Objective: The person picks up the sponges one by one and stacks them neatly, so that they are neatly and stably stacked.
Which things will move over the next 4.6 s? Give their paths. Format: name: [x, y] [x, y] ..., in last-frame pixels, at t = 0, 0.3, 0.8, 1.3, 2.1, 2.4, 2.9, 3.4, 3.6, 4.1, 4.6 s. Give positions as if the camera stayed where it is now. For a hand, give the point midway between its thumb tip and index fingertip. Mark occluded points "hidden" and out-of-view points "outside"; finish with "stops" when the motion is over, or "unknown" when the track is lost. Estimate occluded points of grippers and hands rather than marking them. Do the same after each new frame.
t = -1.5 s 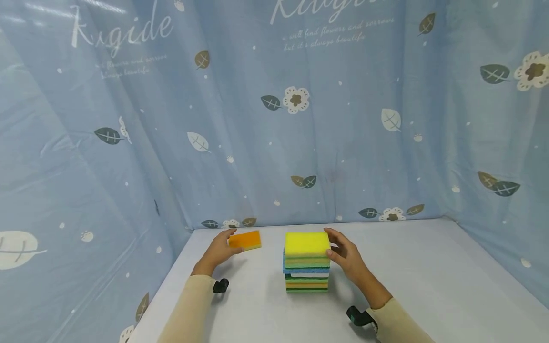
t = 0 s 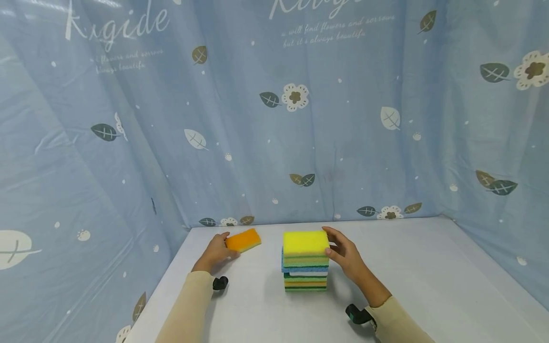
orange sponge: [244, 241] [244, 240] [253, 233] [262, 227] [274, 222] [276, 219] [291, 224] [302, 229] [305, 232] [307, 234] [307, 236]
left hand: [230, 245] [232, 244] [240, 238] [249, 231] [260, 226] [262, 224] [278, 227] [289, 233] [291, 235] stops

